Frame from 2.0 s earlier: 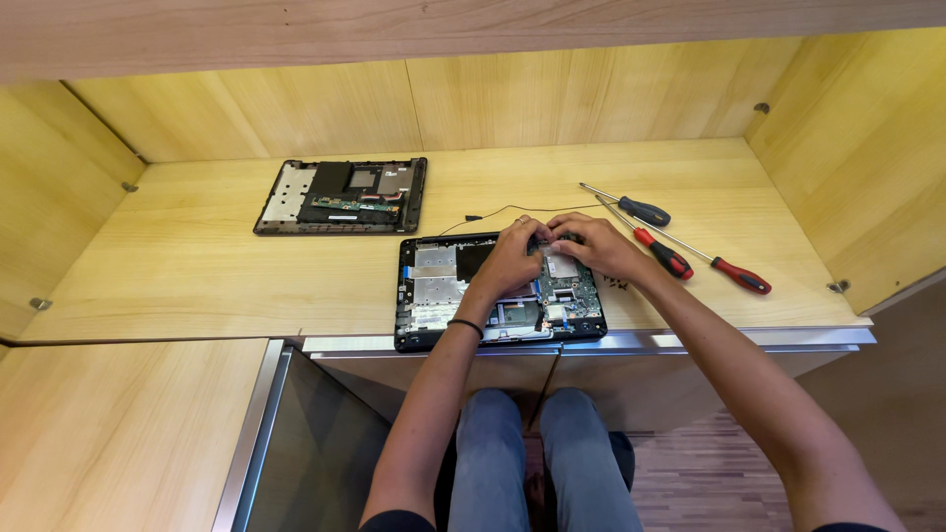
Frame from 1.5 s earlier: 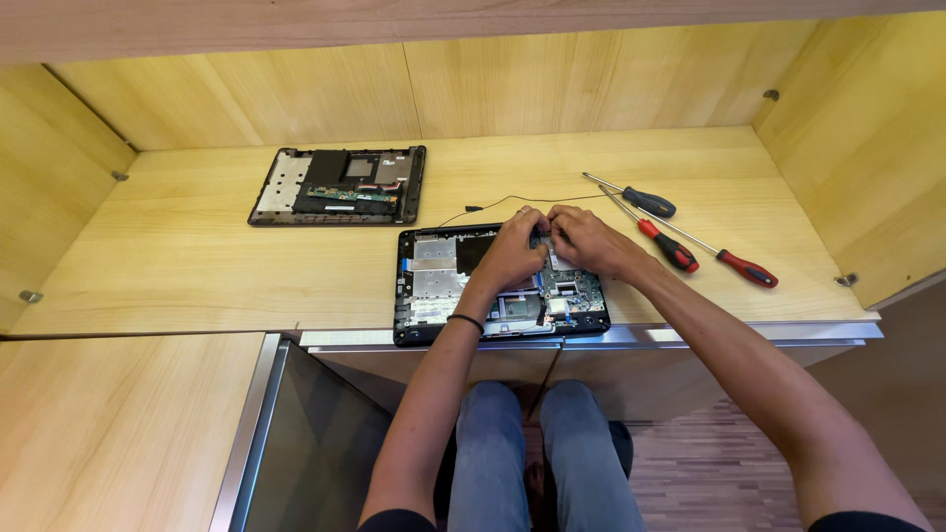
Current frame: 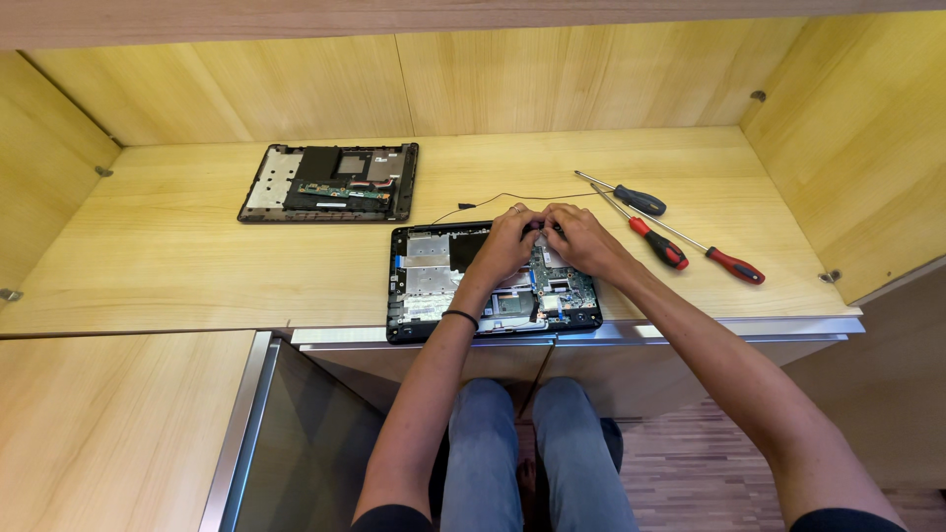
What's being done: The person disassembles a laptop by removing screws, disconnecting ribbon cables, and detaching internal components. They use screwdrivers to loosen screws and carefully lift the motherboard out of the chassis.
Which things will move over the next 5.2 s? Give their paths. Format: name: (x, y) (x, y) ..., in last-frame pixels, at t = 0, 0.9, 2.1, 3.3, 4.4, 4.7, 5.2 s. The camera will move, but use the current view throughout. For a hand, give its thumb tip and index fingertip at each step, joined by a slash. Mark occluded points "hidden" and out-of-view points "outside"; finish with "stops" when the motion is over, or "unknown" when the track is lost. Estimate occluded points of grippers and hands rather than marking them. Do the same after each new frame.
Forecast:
left hand: (540, 234)/(550, 221) (542, 237)/(552, 222) (549, 238)/(549, 233) (543, 227)/(548, 227) (548, 230)/(554, 225) (534, 233)/(569, 222) (507, 282)/(522, 239)
right hand: (542, 232)/(548, 231) (547, 224)/(548, 222) (558, 232)/(553, 225) (551, 227)/(554, 228) (584, 204)/(578, 201) (606, 203)/(605, 203) (606, 241)/(596, 247)

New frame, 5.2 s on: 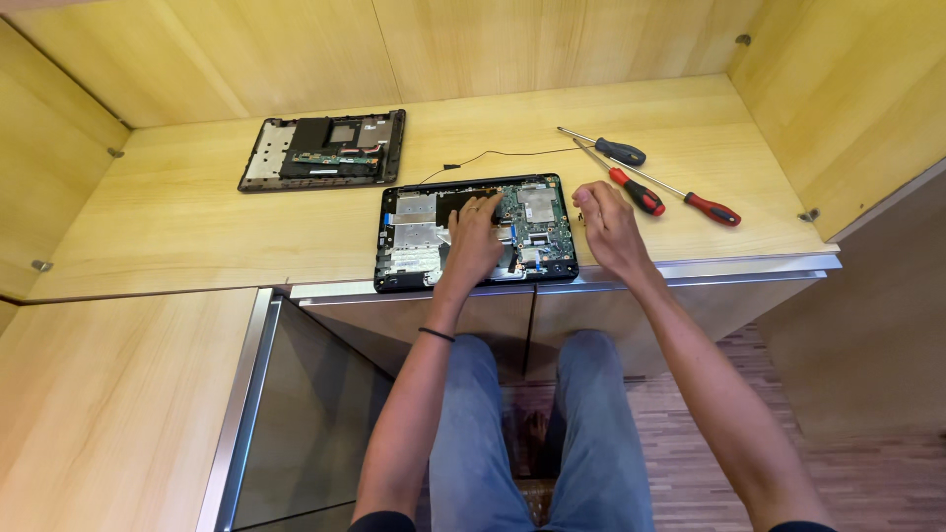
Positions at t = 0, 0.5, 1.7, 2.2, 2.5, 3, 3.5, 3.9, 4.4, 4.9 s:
red and black screwdriver with mostly black grip: (622, 180) (622, 180) (633, 166) (625, 134) (577, 168) (533, 171) (533, 174) (530, 176) (525, 149) (523, 156)
left hand: (491, 239)/(504, 197) (492, 226)/(509, 184) (489, 227)/(495, 203) (514, 204)/(508, 167) (541, 224)/(555, 209) (530, 227)/(536, 213) (527, 227)/(533, 213) (526, 229)/(535, 213) (537, 218)/(539, 209) (539, 211)/(539, 209)
right hand: (581, 191)/(573, 199) (570, 207)/(569, 208) (647, 181)/(647, 165) (660, 113)/(684, 81) (587, 154)/(587, 118) (528, 161)/(514, 138) (525, 164)/(516, 150) (523, 173)/(555, 174) (518, 179)/(516, 153) (513, 178)/(505, 170)

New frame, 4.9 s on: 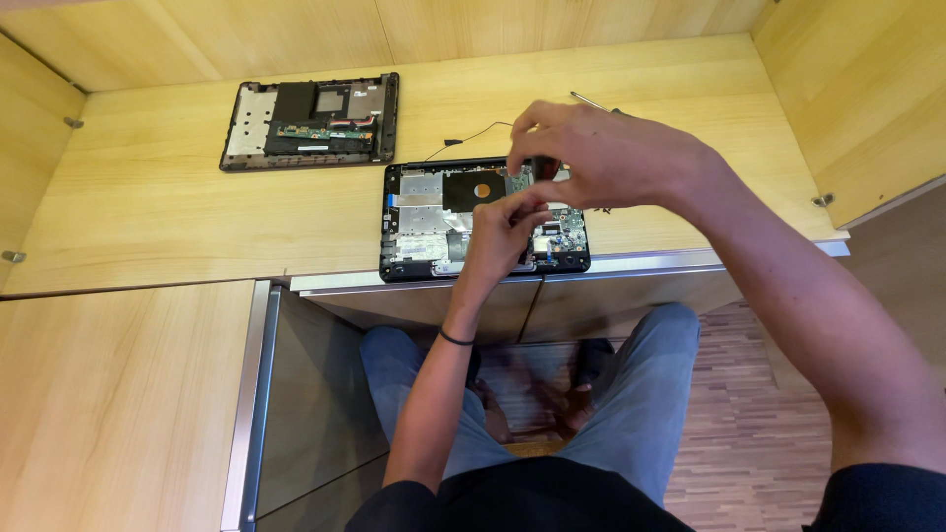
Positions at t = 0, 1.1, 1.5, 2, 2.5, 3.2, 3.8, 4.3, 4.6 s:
red and black screwdriver with mostly black grip: (544, 173) (561, 162) (583, 159) (601, 163) (552, 209) (538, 226) (561, 190) (677, 146) (674, 181)
left hand: (551, 213)/(550, 211) (511, 236)/(515, 225) (520, 237)/(518, 234) (509, 238)/(509, 239) (509, 241)/(518, 237) (508, 242)/(518, 239) (517, 221)/(527, 211) (515, 232)/(513, 222) (517, 229)/(518, 214)
right hand: (530, 192)/(520, 181) (582, 155)/(563, 140) (605, 158)/(594, 138) (623, 161)/(619, 142) (566, 216)/(555, 198) (556, 235)/(532, 232) (579, 195)/(578, 160) (702, 118)/(720, 90) (692, 158)/(705, 137)

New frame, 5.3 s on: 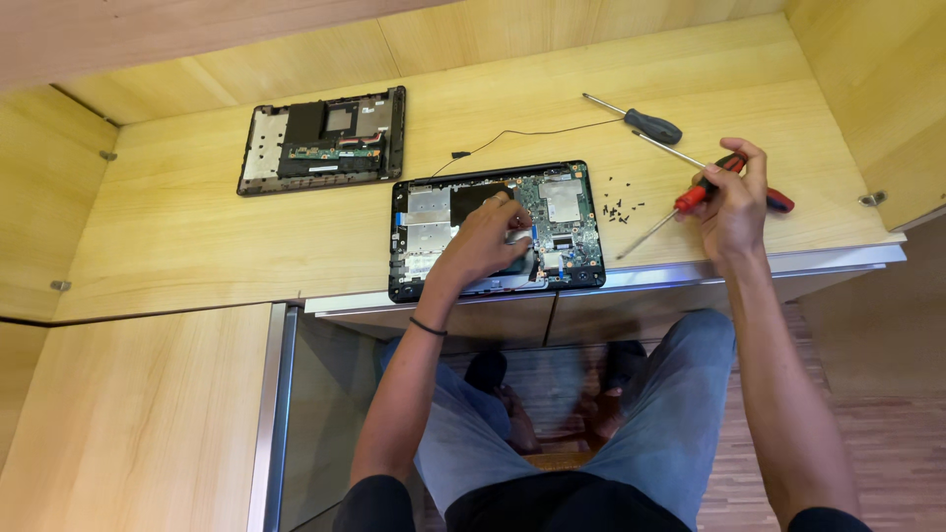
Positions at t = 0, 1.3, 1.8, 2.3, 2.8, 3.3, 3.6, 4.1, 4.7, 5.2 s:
red and black screwdriver with mostly black grip: (693, 197) (539, 160) (529, 164) (530, 160) (531, 160) (535, 148) (540, 138) (628, 71) (712, 101) (672, 173)
left hand: (527, 239)/(528, 229) (542, 199)/(550, 182) (553, 188)/(522, 198) (556, 191)/(534, 199) (550, 191)/(525, 202) (534, 210)/(532, 199) (533, 204)/(534, 206) (619, 212)/(610, 208) (538, 184)/(548, 176) (531, 211)/(517, 188)
right hand: (711, 171)/(725, 145) (575, 124)/(540, 167) (518, 147)/(542, 141) (506, 163)/(530, 127) (498, 163)/(498, 102) (527, 136)/(508, 93) (534, 121)/(519, 84) (639, 42)/(638, 1) (748, 86)/(775, 82) (679, 183)/(709, 183)

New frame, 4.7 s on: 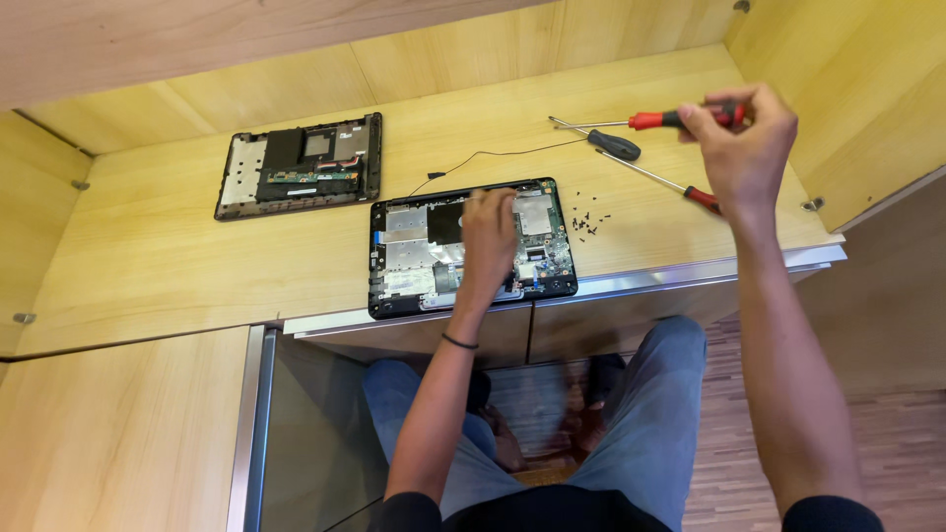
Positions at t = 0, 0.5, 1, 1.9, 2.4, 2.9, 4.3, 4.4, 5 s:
red and black screwdriver with mostly black grip: (655, 120) (628, 187) (625, 191) stops
left hand: (507, 201)/(515, 193) (502, 227)/(488, 206) (507, 240)/(486, 215) (510, 235)/(484, 216) (501, 216)/(488, 217) (493, 210)/(487, 217) (497, 215)/(490, 213) (498, 214)/(489, 206) (498, 212)/(495, 207)
right hand: (684, 106)/(706, 102) (635, 196)/(662, 194) (632, 208)/(650, 194) (630, 212)/(643, 189) (630, 207)/(644, 190) (548, 288)/(570, 243) (565, 269)/(561, 263) (563, 271)/(560, 263) (574, 270)/(562, 258)

